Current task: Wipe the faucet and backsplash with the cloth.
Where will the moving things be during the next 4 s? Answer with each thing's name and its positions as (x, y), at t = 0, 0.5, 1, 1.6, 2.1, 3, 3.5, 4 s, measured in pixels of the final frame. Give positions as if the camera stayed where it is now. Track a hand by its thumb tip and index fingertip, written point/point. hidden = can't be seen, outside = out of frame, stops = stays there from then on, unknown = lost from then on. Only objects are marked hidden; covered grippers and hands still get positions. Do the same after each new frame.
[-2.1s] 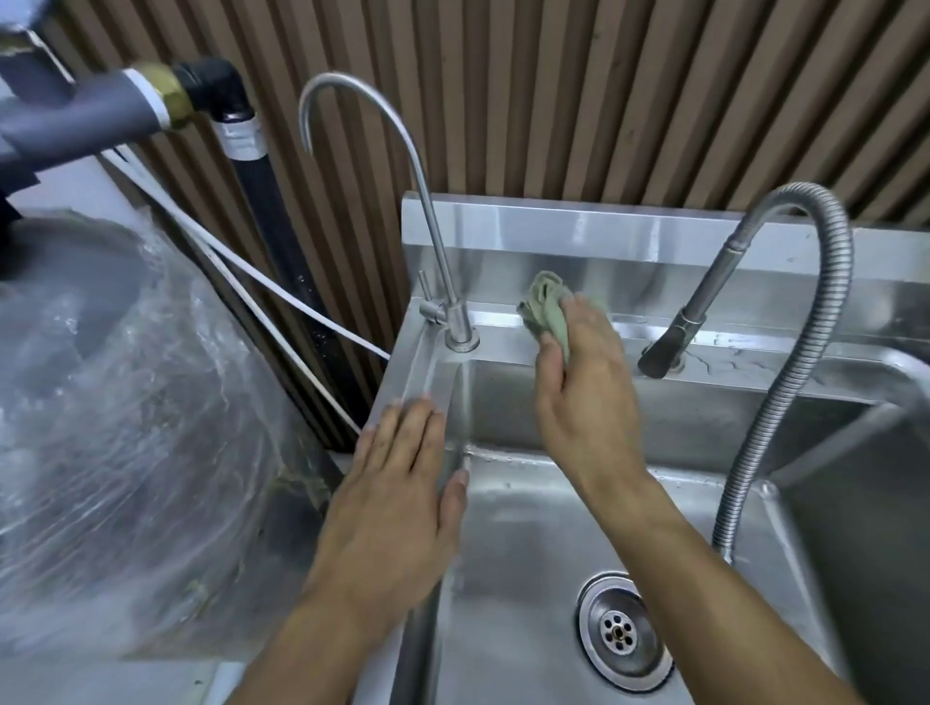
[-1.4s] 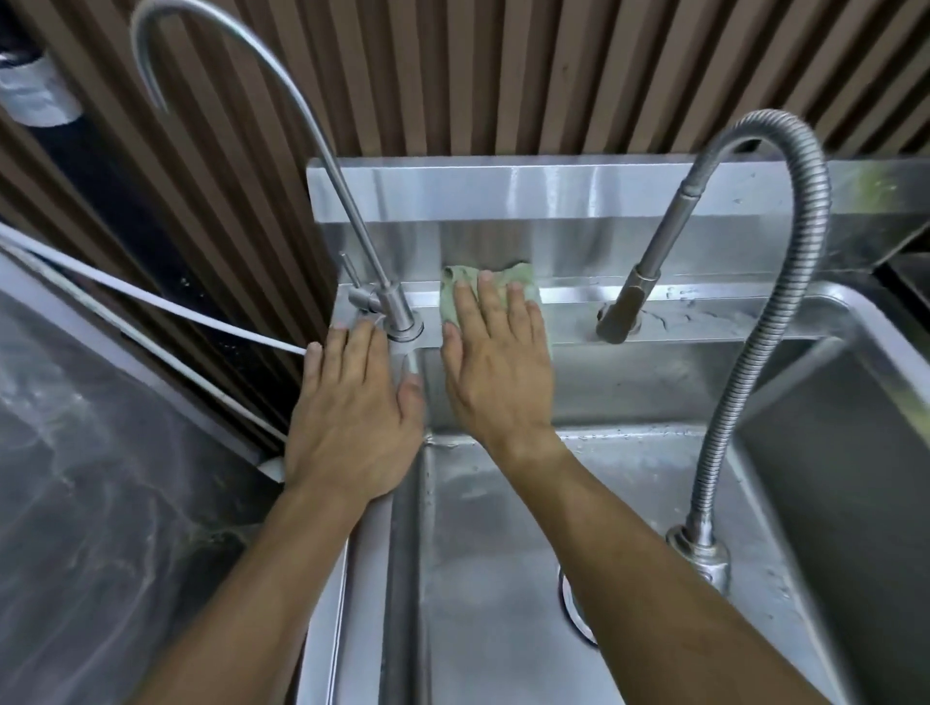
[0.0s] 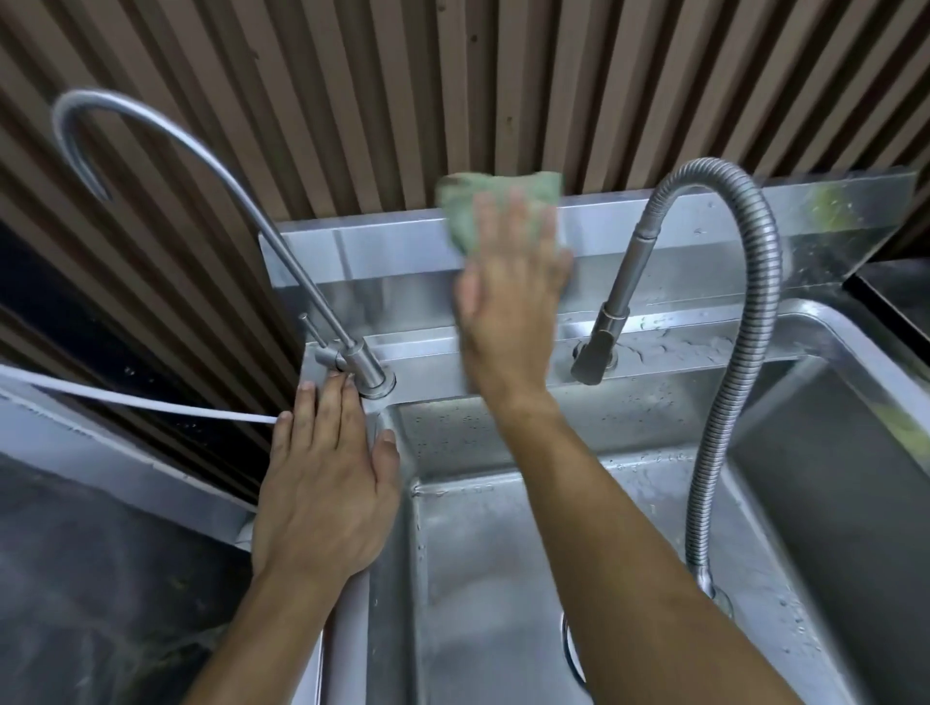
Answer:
green cloth: (497, 204) (480, 249) (510, 331) (514, 335) (513, 335) outside (679, 195) (697, 190)
left hand: (384, 431)/(347, 380) (380, 432)/(345, 378) (384, 443)/(353, 386) (459, 413)/(442, 346) (458, 411)/(444, 338) (501, 401)/(481, 321) (529, 371)/(515, 320) (525, 369)/(512, 325)
right hand: (483, 254)/(507, 186) (475, 318)/(483, 236) (493, 367)/(511, 320) (485, 356)/(516, 312) (480, 355)/(499, 315) outside (623, 247)/(643, 167) (631, 243)/(636, 179)

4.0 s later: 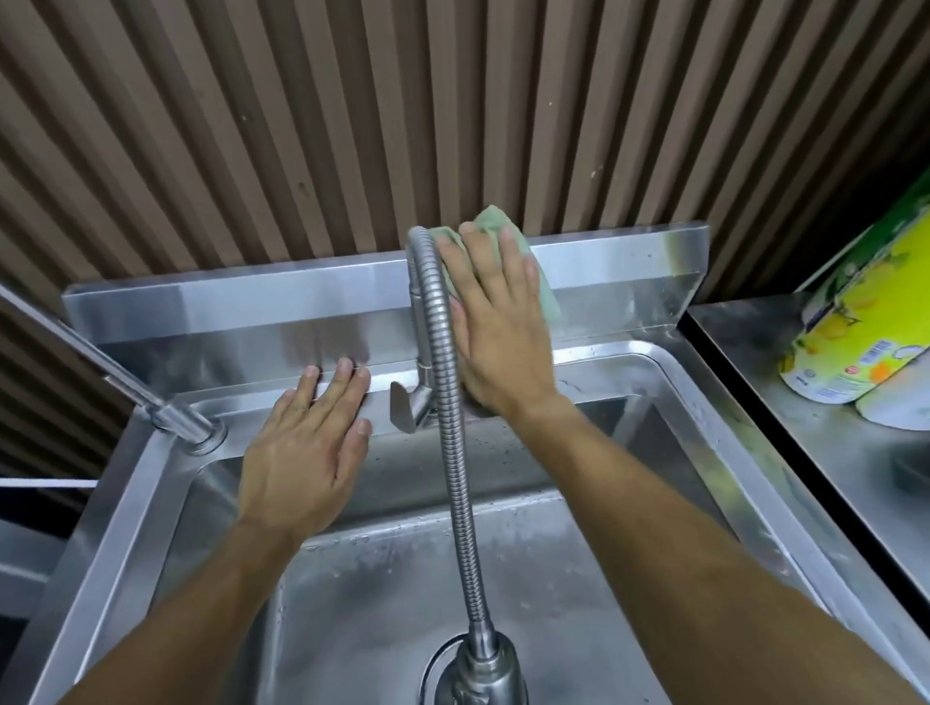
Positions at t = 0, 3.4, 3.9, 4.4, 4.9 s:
green cloth: (498, 247) (494, 277) (482, 337) (490, 358) (502, 364)
left hand: (359, 420)/(358, 375) (370, 448)/(349, 379) (379, 440)/(361, 374) (385, 453)/(370, 373) (387, 458)/(387, 370)
right hand: (443, 296)/(444, 238) (514, 315)/(470, 274) (462, 398)/(452, 354) (442, 410)/(446, 364) (444, 409)/(446, 362)

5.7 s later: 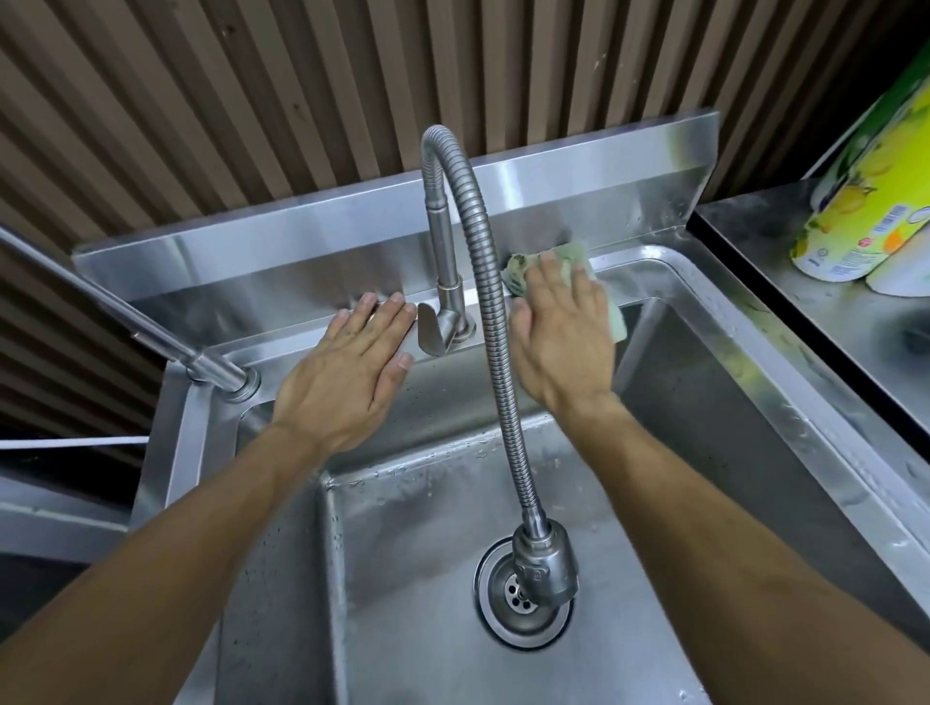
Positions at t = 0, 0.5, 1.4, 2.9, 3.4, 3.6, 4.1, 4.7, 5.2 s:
green cloth: (552, 275) (535, 284) (586, 265) (657, 176) (713, 147) (762, 138) (584, 264) (662, 234) (665, 248)
left hand: (404, 353)/(404, 305) (403, 355)/(401, 308) (653, 351)/(667, 303) unknown
right hand: (525, 301)/(530, 264) (493, 306)/(495, 267) (577, 300)/(571, 263) (625, 175)/(667, 200) (684, 155)/(723, 167) (744, 156)/(757, 149) (569, 289)/(573, 259) (634, 264)/(676, 221) (611, 270)/(632, 233)

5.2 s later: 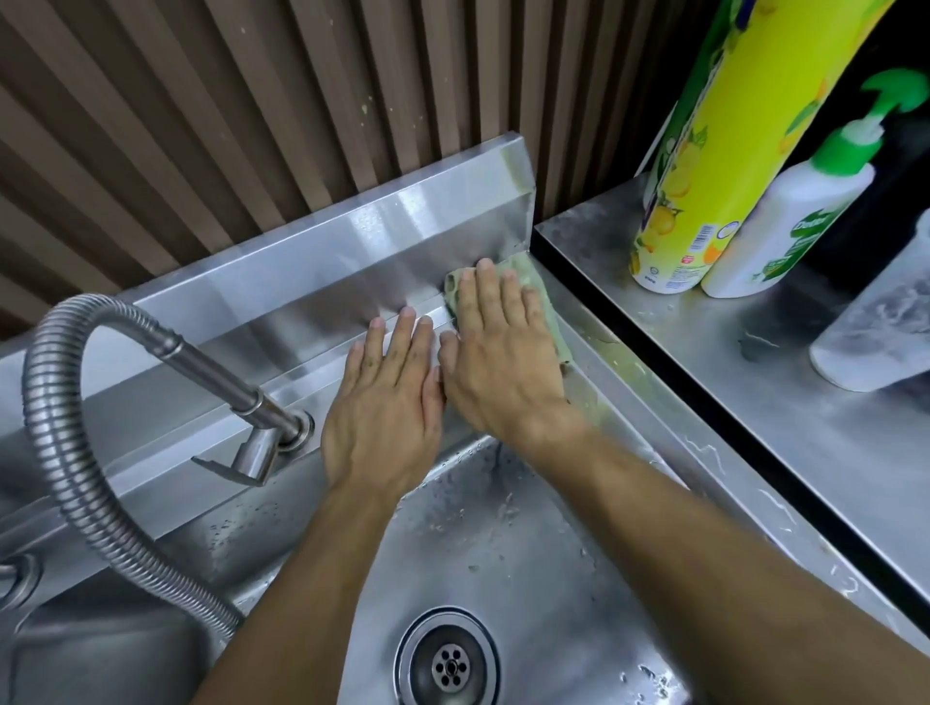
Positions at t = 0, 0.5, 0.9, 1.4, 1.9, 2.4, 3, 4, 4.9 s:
green cloth: (503, 291) (497, 286) (505, 284) (500, 280) (449, 307) (524, 258) (540, 273) (599, 350) (650, 422)
left hand: (429, 369)/(417, 323) (427, 371)/(416, 323) (426, 370)/(415, 323) (426, 371)/(415, 322) (424, 380)/(405, 331) (424, 374)/(408, 323) (425, 373)/(408, 322) (520, 323)/(520, 275) (516, 320)/(520, 272)
right hand: (450, 329)/(470, 275) (495, 308)/(503, 256) (475, 320)/(492, 257) (511, 307)/(501, 252) (464, 339)/(437, 292) (499, 264)/(534, 209) (508, 303)/(537, 242) (567, 390)/(586, 330) (631, 472)/(657, 402)

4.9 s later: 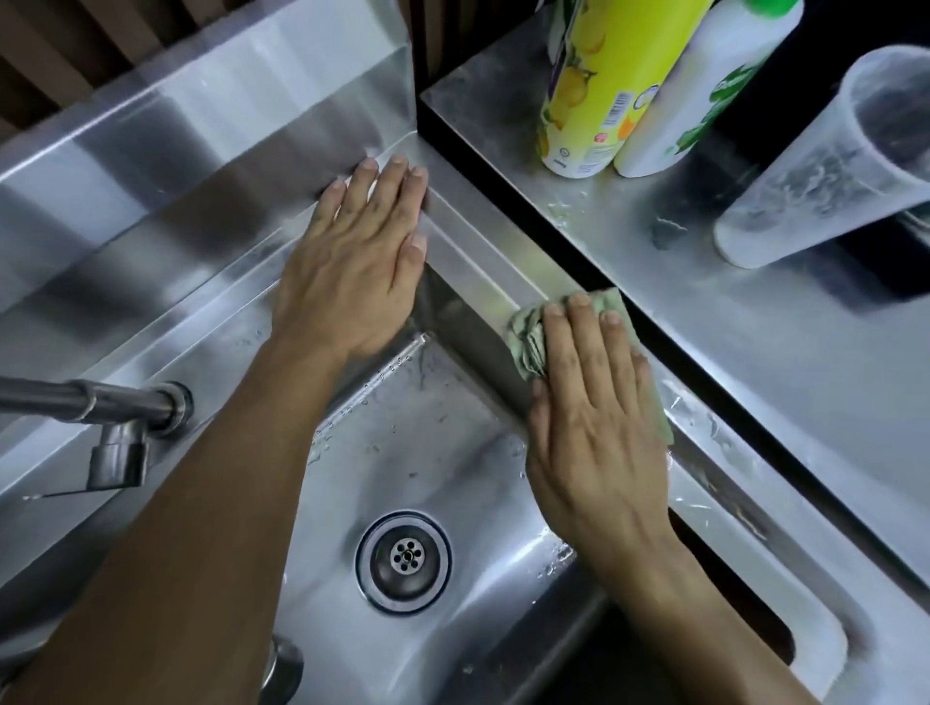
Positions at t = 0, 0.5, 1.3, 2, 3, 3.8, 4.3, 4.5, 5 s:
green cloth: (567, 334) (600, 379) (677, 470) (675, 464) (811, 704) (858, 592) (773, 594) (694, 515) (405, 566)
left hand: (413, 231)/(409, 164) (527, 298)/(542, 231) (540, 316)/(558, 248) (640, 407)/(666, 342) (724, 508)/(769, 447) (723, 509)/(768, 447) (704, 497)/(722, 417) (661, 486)/(667, 411) outside/(436, 649)
right hand: (551, 388)/(573, 313) (577, 423)/(607, 351) (669, 522)/(686, 447) (683, 507)/(690, 432) outside/(808, 675) (877, 630)/(888, 545) (817, 626)/(791, 540) (730, 533)/(703, 458) (447, 561)/(383, 524)

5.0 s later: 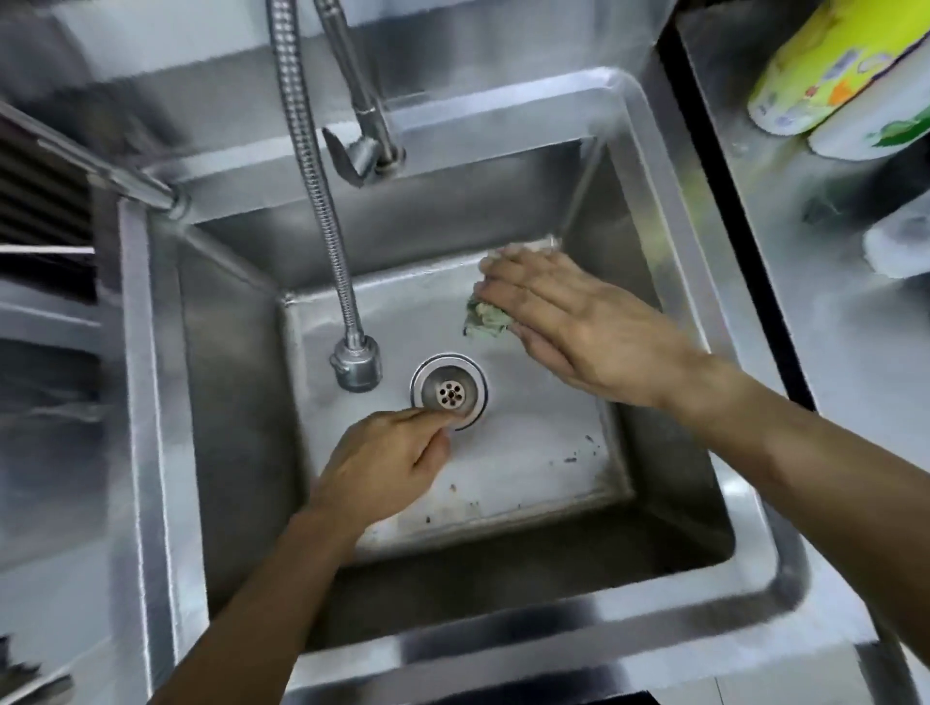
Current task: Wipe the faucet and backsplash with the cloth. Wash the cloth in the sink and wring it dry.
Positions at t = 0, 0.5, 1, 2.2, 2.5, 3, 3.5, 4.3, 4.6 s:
green cloth: (490, 314) (415, 353) (433, 350) (435, 420) (427, 443) (430, 448) (444, 463) (422, 475) (419, 449)
metal faucet lever handle: (344, 157) (344, 157) (312, 153) (322, 167) stops
left hand: (444, 433)/(462, 413) (320, 257)/(361, 168) (364, 233)/(330, 122) (422, 404)/(424, 390) (398, 401)/(405, 391) (413, 397)/(420, 421) (413, 412)/(426, 432) (406, 458)/(407, 442) (340, 362)/(362, 378)
right hand: (520, 324)/(490, 281) (442, 357)/(408, 319) (456, 359)/(430, 318) (425, 420)/(434, 397) (419, 418)/(425, 395) (439, 400)/(442, 404) (431, 418)/(437, 416) (438, 475)/(424, 429) (449, 451)/(414, 414)

